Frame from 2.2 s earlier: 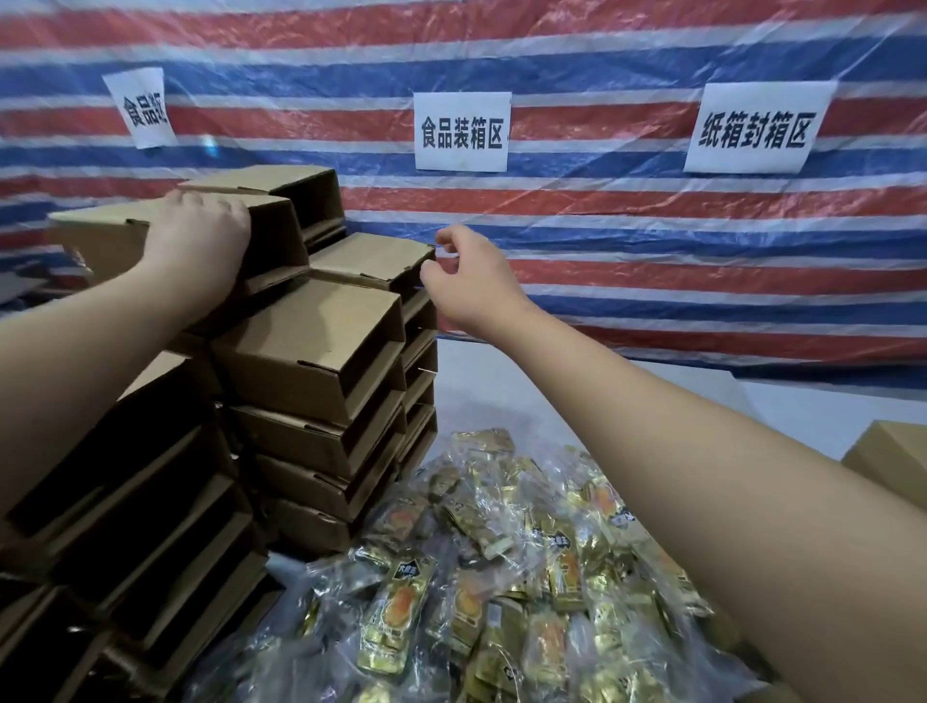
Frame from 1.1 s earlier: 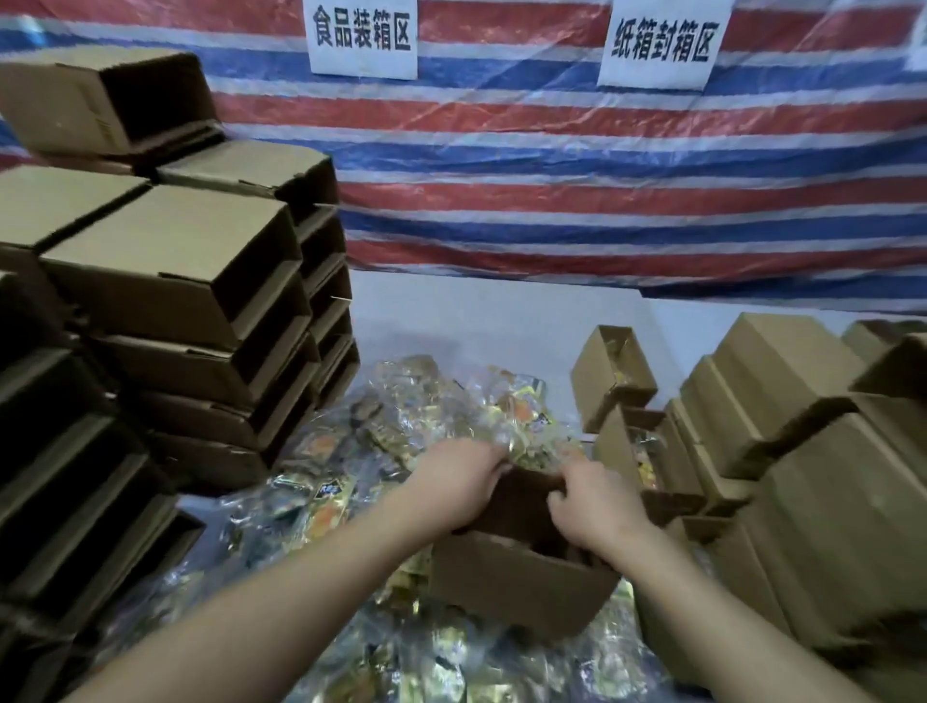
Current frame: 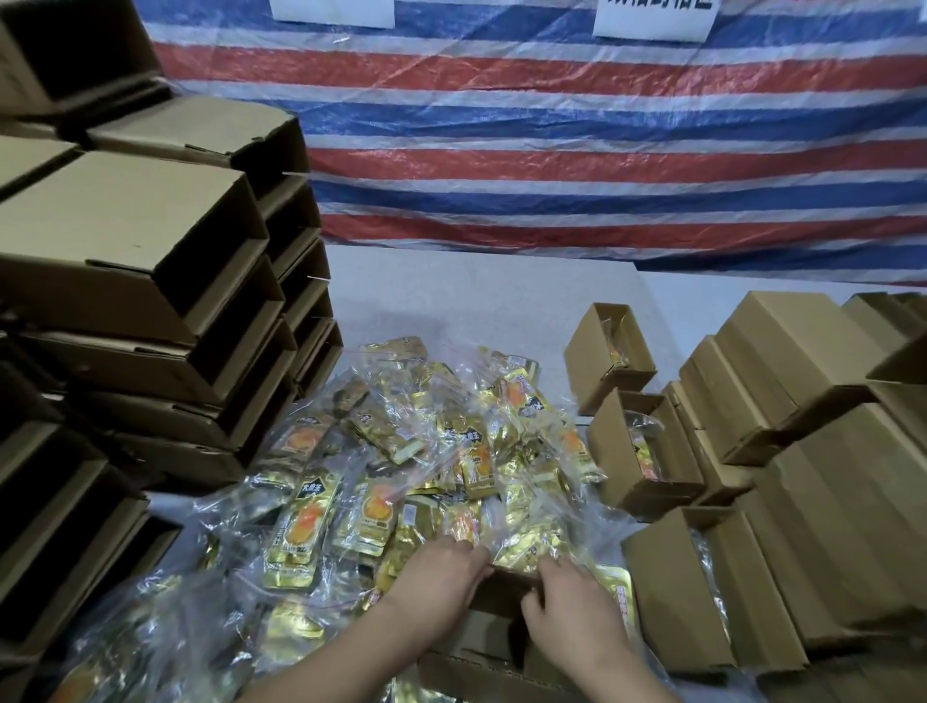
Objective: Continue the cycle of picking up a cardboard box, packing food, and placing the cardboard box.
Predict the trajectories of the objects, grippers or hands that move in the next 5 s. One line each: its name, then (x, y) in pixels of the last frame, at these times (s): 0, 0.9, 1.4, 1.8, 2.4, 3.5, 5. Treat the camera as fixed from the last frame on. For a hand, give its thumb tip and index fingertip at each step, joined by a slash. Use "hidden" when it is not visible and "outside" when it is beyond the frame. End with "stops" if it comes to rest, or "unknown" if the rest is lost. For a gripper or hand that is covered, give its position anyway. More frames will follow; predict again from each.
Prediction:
small open cardboard box: (500, 638) (506, 632) (506, 632) (506, 632) (506, 632) (506, 647) (510, 655)
clear bag of gold snack packets: (374, 428) (374, 428) (393, 425) (374, 416) (458, 341) (569, 526) (478, 650)
left hand: (488, 557)/(475, 561) (457, 491)/(452, 499) (421, 428)/(370, 420) (390, 450)/(343, 402) (473, 380)/(415, 309) (475, 573)/(474, 555) (464, 581)/(467, 588)
right hand: (528, 582)/(531, 566) (522, 543)/(541, 564) (553, 490)/(554, 517) (543, 493)/(547, 519) (485, 344)/(511, 331) (522, 547)/(541, 501) (505, 678)/(513, 673)

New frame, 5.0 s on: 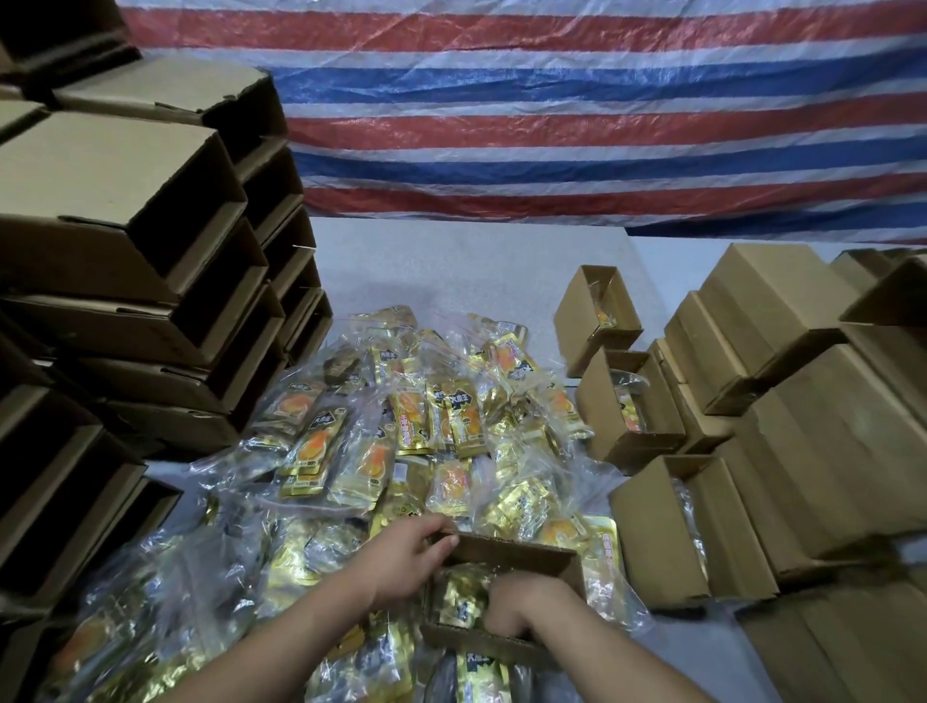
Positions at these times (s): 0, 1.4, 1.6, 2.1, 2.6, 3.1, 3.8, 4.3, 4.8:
clear bag of gold snack packets: (471, 599) (494, 602) stops
clear bag of gold snack packets: (519, 507) (519, 507) (519, 507) (519, 507) (534, 504) (540, 506) (556, 399) (561, 398) (598, 384)
left hand: (456, 535)/(459, 541) (452, 538)/(451, 545) (462, 512)/(452, 539) (493, 455)/(486, 443) (527, 520)/(510, 476) (530, 515)/(511, 486) (567, 389)/(550, 371) (518, 304)/(558, 328) (555, 303)/(542, 282)
right hand: (496, 624)/(505, 620) (538, 522)/(545, 560) (536, 517)/(537, 555) (542, 507)/(542, 536) (547, 510)/(549, 542) (548, 511)/(551, 545) (557, 380)/(581, 364) (542, 388)/(587, 360) (568, 382)/(564, 357)

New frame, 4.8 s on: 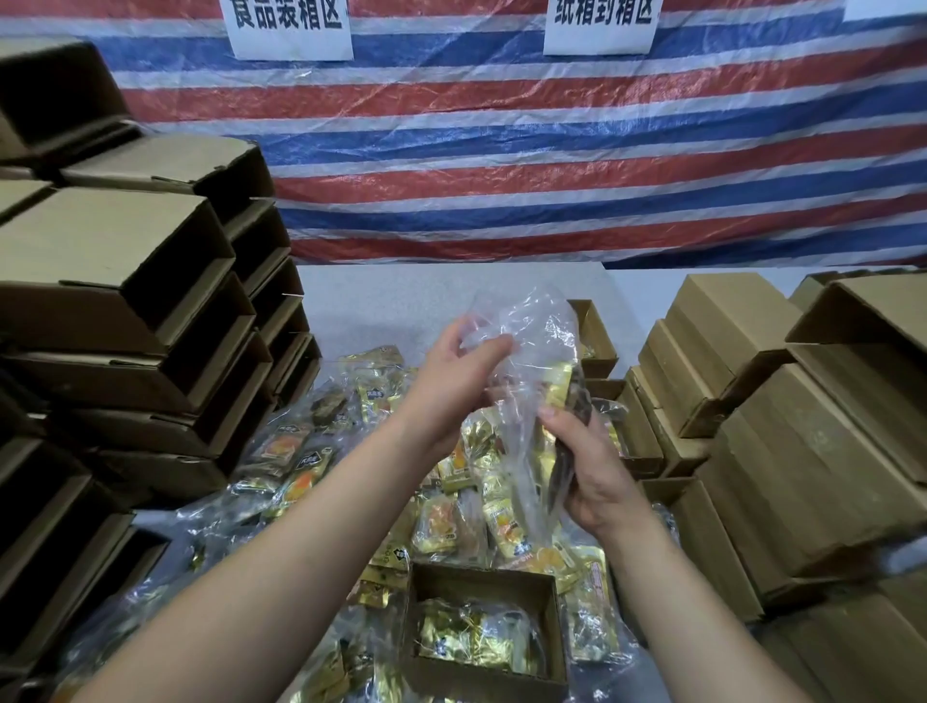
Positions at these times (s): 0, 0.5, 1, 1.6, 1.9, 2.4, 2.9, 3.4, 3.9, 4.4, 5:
small open cardboard box: (482, 635) (482, 635) (461, 656) (464, 647) (458, 653) (472, 649) (475, 652) (471, 656) (478, 650) (622, 692) outside
clear bag of gold snack packets: (547, 413) (533, 488) (472, 576) (436, 635) (426, 645) (453, 641) (450, 638) (452, 645) outside stops
left hand: (507, 340)/(497, 322) (510, 442)/(528, 438) (423, 569)/(433, 562) (404, 573)/(422, 564) (403, 578)/(414, 565) (403, 577)/(416, 568) (410, 583)/(421, 567) (405, 582)/(418, 567) (416, 623)/(412, 570) (547, 586)/(558, 560) (711, 683)/(663, 674)
right hand: (522, 413)/(522, 389) (515, 471)/(521, 420) (452, 617)/(447, 524) (433, 647)/(439, 617) (440, 665)/(440, 642) (427, 632)/(438, 613) (454, 640)/(468, 670) (451, 611)/(454, 637) (502, 584)/(503, 589) (655, 631)/(655, 649) outside

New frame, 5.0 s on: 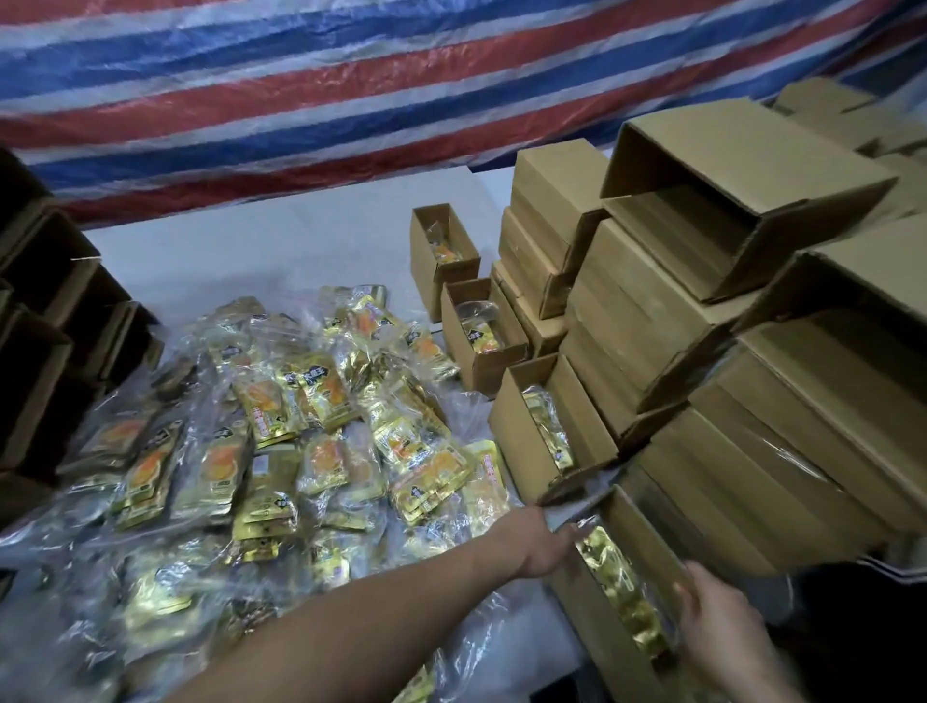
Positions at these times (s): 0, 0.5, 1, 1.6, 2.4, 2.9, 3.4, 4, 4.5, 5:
small open cardboard box: (623, 602) (610, 554) (538, 492) stops
small open cardboard box: outside outside outside outside outside outside outside outside (332, 505) (351, 556)
left hand: (576, 521)/(544, 527) (552, 518)/(548, 543) (419, 448)/(430, 467) (213, 502)/(196, 467) outside outside outside outside (283, 452)/(283, 454) (308, 511)/(311, 515)
right hand: (678, 591)/(677, 573) (657, 547)/(666, 540) (552, 460)/(554, 441) (352, 463)/(353, 454) (53, 256)/(66, 234) outside outside outside (368, 424)/(376, 430) (380, 489)/(392, 489)

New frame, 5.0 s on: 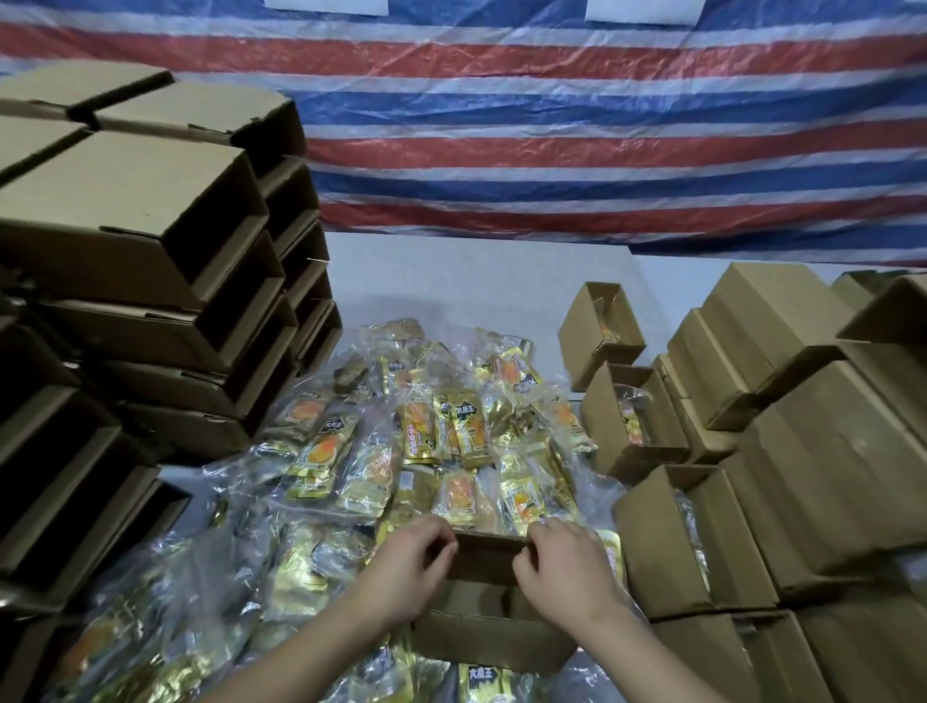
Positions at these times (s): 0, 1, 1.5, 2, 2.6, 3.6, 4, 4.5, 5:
clear bag of gold snack packets: (322, 454) (323, 442) (325, 448) (318, 456) (455, 371) (452, 381) (478, 389) (516, 428) (500, 582)
left hand: (456, 542)/(457, 547) (370, 460)/(322, 450) (353, 460)/(327, 449) (335, 482)/(301, 446) (480, 407)/(425, 342) (437, 330)/(465, 340) (454, 329)/(492, 359) (517, 422)/(484, 390) (447, 538)/(453, 532)
right hand: (523, 545)/(528, 548) (478, 476)/(497, 496) (479, 477)/(496, 495) (480, 478)/(492, 497) (444, 361)/(444, 375) (521, 414)/(549, 400) (456, 442)/(495, 372) (507, 433)/(509, 390) (486, 585)/(491, 562)

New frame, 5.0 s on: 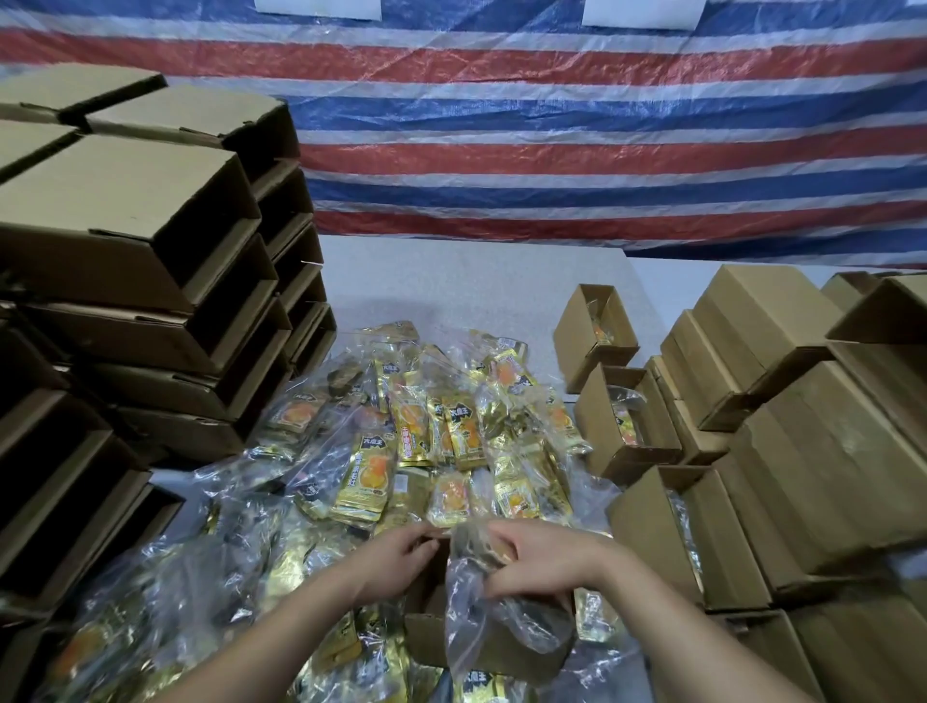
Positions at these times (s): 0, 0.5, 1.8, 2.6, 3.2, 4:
small open cardboard box: (485, 616) (491, 615) (495, 615) (494, 599) stops
clear bag of gold snack packets: (492, 587) (467, 612) (468, 611) (489, 612) stops
clear bag of gold snack packets: (366, 477) (366, 477) (366, 477) (364, 462) (356, 466) (503, 368)
left hand: (441, 543)/(447, 537) (443, 543)/(442, 550) (445, 549)/(447, 557) (392, 479)/(341, 452) (361, 499)/(339, 459) (496, 361)/(500, 341)
right hand: (479, 590)/(484, 567) (471, 639)/(479, 598) (453, 585)/(467, 612) (497, 501)/(510, 530) (503, 483)/(513, 513) (489, 347)/(482, 345)

